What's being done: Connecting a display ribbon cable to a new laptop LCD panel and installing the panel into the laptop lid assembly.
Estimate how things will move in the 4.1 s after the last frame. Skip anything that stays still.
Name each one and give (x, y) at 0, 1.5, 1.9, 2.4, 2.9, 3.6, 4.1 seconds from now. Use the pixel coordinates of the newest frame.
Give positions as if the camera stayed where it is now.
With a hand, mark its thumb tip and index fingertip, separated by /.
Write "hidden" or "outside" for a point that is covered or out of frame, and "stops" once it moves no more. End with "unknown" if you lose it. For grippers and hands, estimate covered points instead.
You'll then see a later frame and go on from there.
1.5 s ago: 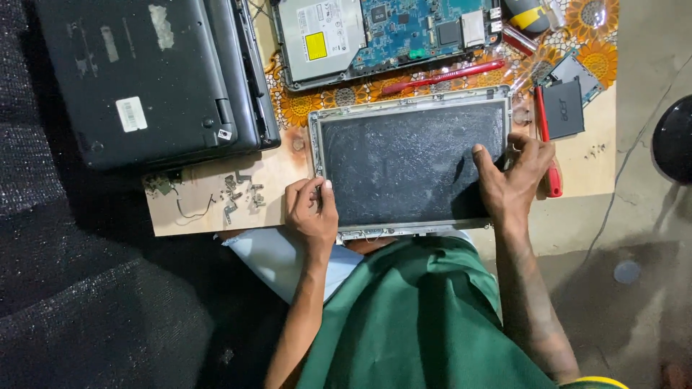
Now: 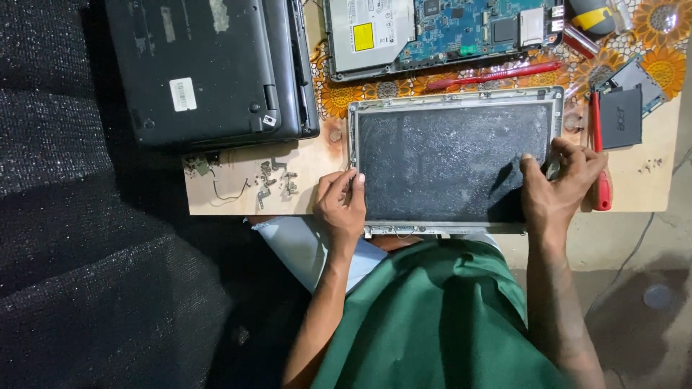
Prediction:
thin green circuit board strip with wire: hidden hidden (489, 248) (491, 259) (473, 251) (463, 240) (458, 239)
left hand: (361, 179)/(356, 170) (330, 249)/(334, 247) (433, 274)/(444, 267) (464, 275)/(469, 265) (440, 256)/(444, 252) (434, 240)/(431, 238) (440, 237)/(436, 238)
right hand: (528, 157)/(551, 147) (487, 241)/(500, 221) (480, 257)/(481, 250) (471, 266)/(480, 263) (512, 250)/(521, 240) (502, 244)/(498, 241) (478, 251)/(478, 236)

